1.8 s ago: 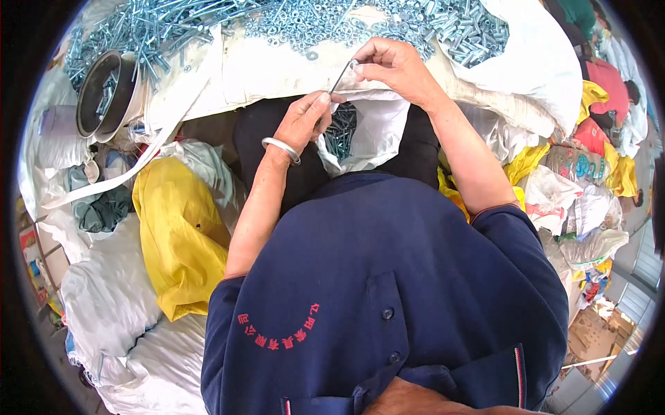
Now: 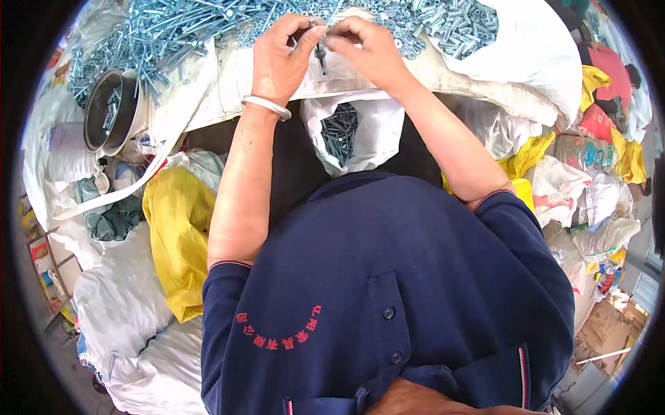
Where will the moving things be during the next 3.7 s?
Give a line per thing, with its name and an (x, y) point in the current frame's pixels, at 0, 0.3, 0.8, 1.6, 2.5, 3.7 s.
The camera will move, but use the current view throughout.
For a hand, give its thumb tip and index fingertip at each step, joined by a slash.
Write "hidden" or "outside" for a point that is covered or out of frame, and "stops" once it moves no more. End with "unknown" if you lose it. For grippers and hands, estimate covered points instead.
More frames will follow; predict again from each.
long steel bolt: (320, 52) (321, 44) (324, 46) (321, 47) (335, 120) hidden
left hand: (321, 31)/(318, 25) (325, 32)/(320, 24) (331, 34)/(319, 30) (330, 34)/(318, 31) (331, 87)/(324, 93) (343, 110)/(332, 96)
right hand: (328, 48)/(328, 45) (356, 27)/(338, 19) (355, 25)/(338, 17) (356, 28)/(343, 16) (335, 122)/(336, 127) (347, 141)/(350, 118)

